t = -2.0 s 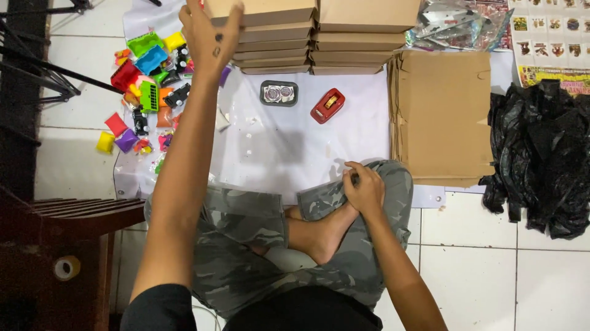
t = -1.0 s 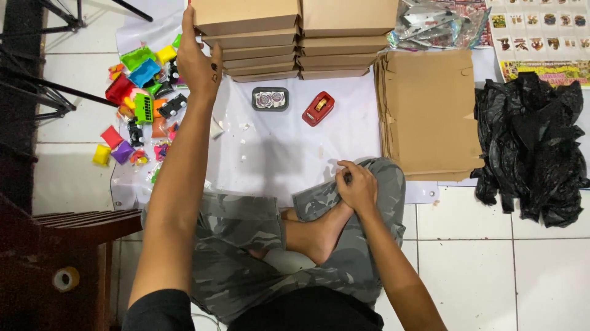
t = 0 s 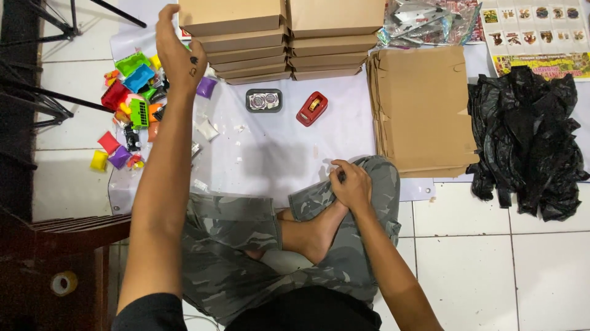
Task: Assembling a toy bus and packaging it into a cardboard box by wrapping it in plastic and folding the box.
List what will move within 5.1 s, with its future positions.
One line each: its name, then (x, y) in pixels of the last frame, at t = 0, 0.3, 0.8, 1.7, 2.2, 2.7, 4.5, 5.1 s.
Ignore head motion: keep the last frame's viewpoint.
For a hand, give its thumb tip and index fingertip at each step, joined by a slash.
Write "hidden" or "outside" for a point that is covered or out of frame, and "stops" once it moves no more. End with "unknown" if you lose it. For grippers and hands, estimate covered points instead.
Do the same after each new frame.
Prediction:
foldable brown cardboard box blank with sticker: (424, 108) (424, 108) (424, 108) (424, 100) (441, 96) (370, 169) (319, 180) (369, 159)
left hand: (187, 43)/(177, 6) (253, 116)/(244, 117) (293, 154)/(283, 167) (290, 152)/(289, 164) (343, 191)/(340, 175) (347, 168)/(328, 157) (271, 134)/(284, 129) (375, 131)/(388, 106)
right hand: (333, 171)/(334, 163) (333, 170)/(333, 165) (399, 124)/(414, 114) (389, 138)/(392, 133) (468, 113)/(465, 115) (331, 213)/(333, 208) (345, 283)/(340, 257) (351, 182)/(355, 188)

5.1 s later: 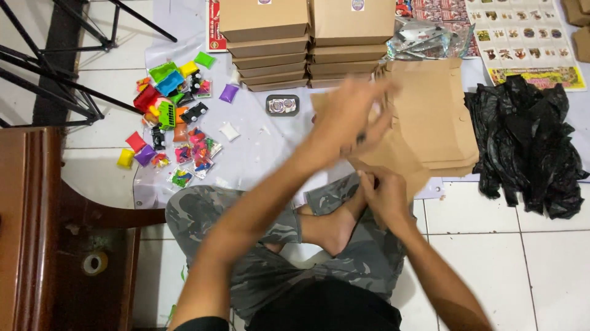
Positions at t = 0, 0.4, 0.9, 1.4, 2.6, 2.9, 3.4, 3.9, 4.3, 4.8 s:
foldable brown cardboard box blank with sticker: (378, 147) (386, 176) (401, 83) (391, 152) (355, 172) (371, 184) (365, 164) (356, 140) (365, 126) (376, 120)
left hand: (384, 114)/(394, 93) (361, 183)/(351, 189) (372, 154)/(384, 139) (365, 135)/(378, 127) (366, 148)/(374, 137) (362, 164)/(372, 149) (348, 187)/(343, 168) (339, 164)/(339, 161) (340, 160)/(336, 159) (338, 147)/(334, 143)
right hand: (362, 172)/(365, 178) (364, 190)/(359, 186) (376, 166)/(367, 176) (375, 143)/(383, 133) (373, 149)/(370, 160) (377, 150)/(366, 164) (364, 158)/(359, 164) (365, 157)/(369, 155) (360, 156)/(369, 146) (377, 142)/(378, 142)

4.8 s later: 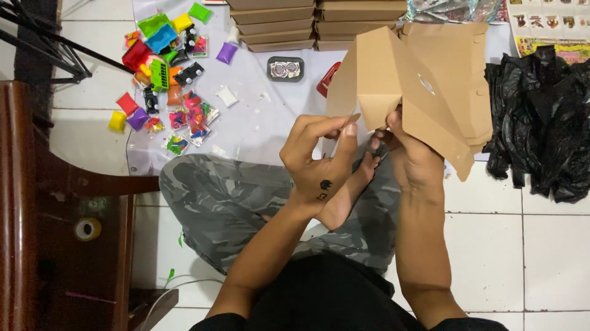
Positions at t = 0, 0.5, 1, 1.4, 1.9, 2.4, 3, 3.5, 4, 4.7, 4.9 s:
foldable brown cardboard box blank with sticker: (395, 92) (413, 104) (426, 117) (420, 109) (397, 100) (395, 125) (383, 114) (375, 103) (347, 114) (358, 82) (362, 72)
left hand: (350, 121)/(346, 117) (364, 126)/(362, 119) (365, 129)/(361, 132) (349, 123)/(353, 114) (369, 132)/(361, 120) (365, 131)/(359, 124) (348, 129)/(333, 87) (324, 129)/(323, 105) (348, 144)/(298, 108) (309, 111)/(291, 87) (319, 118)/(290, 107)
right hand: (392, 117)/(392, 117) (379, 125)/(385, 118) (367, 127)/(378, 116) (361, 143)/(370, 133) (373, 149)/(383, 136) (366, 144)/(378, 128) (347, 134)/(365, 110) (342, 126)/(348, 117) (338, 96)/(329, 115) (326, 163)/(329, 147) (338, 134)/(345, 140)

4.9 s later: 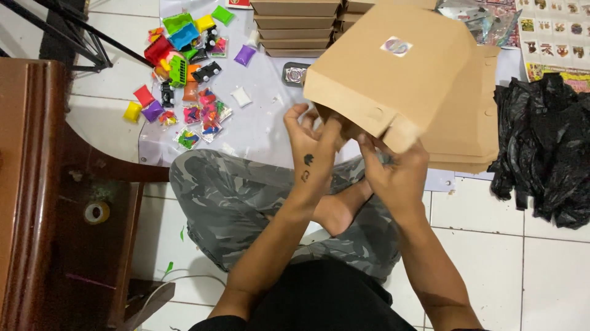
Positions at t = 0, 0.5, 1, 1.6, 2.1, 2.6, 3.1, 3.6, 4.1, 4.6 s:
foldable brown cardboard box blank with sticker: (387, 78) (398, 108) (396, 105) (403, 100) (402, 108) (411, 114) (413, 105) (415, 107) (418, 113) (409, 110)
left hand: (342, 119)/(312, 107) (370, 119)/(357, 123) (350, 115)/(352, 109) (364, 119)/(365, 108) (363, 126)/(362, 117) (360, 140)/(359, 138) (357, 134)/(358, 129) (377, 143)/(365, 128) (385, 151)/(374, 139) (377, 148)/(369, 137)
right hand: (359, 137)/(365, 143) (370, 124)/(365, 124) (371, 120)/(367, 123) (371, 127)/(371, 125) (367, 133)/(371, 121) (363, 139)/(365, 126) (370, 142)/(368, 126) (374, 135)/(371, 135) (377, 133)/(370, 131) (372, 134)/(373, 138)

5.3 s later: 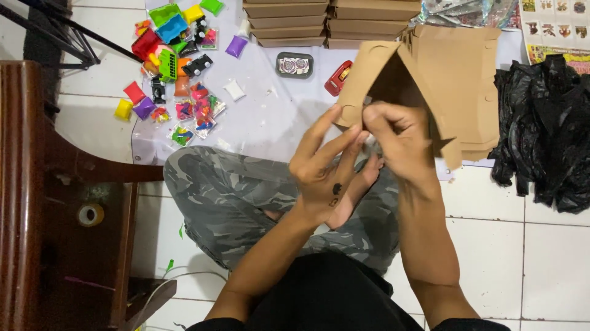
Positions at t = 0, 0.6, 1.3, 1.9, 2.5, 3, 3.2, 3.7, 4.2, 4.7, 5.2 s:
foldable brown cardboard box blank with sticker: (398, 92) (364, 67) (290, 85) (328, 103) (289, 115) (302, 130) (300, 116) (286, 144) (284, 140) (279, 145) (278, 124)
left hand: (370, 138)/(365, 126) (321, 112)/(313, 111) (275, 117)/(282, 115) (316, 145)/(309, 141) (306, 104)/(316, 111) (331, 121)/(326, 113) (340, 126)/(330, 113) (342, 121)/(332, 111) (294, 141)/(292, 134) (287, 145)/(285, 139) (288, 146)/(287, 142)
right hand: (367, 116)/(355, 121) (330, 142)/(346, 142) (367, 115)/(385, 99) (357, 102)/(351, 96) (333, 115)/(339, 99) (356, 104)/(353, 115) (354, 112)/(355, 122) (357, 114)/(362, 125) (356, 118)/(357, 125) (357, 121)/(358, 124) (356, 123)/(354, 127)

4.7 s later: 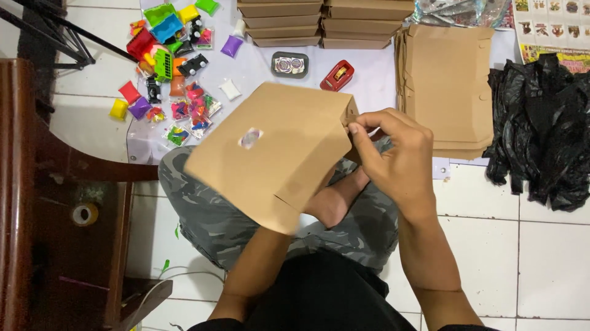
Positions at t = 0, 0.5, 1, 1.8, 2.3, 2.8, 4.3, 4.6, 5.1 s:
foldable brown cardboard box blank with sticker: (275, 147) (274, 126) (277, 148) (279, 152) (317, 95) (307, 123) (302, 118) (296, 114) (290, 128)
left hand: (283, 147)/(282, 141) (285, 147)/(283, 143) (283, 147)/(282, 145) (335, 114)/(326, 116) (313, 105)/(321, 109) (341, 111)/(335, 106) (346, 131)/(350, 134) (347, 133)/(349, 133) (346, 141)/(349, 130)
right hand: (352, 123)/(353, 126) (350, 125)/(349, 129) (339, 135)/(341, 126) (346, 123)/(345, 128) (349, 137)/(351, 131) (340, 156)/(356, 123) (364, 120)/(360, 122) (361, 121)/(357, 120) (360, 126)/(355, 129)

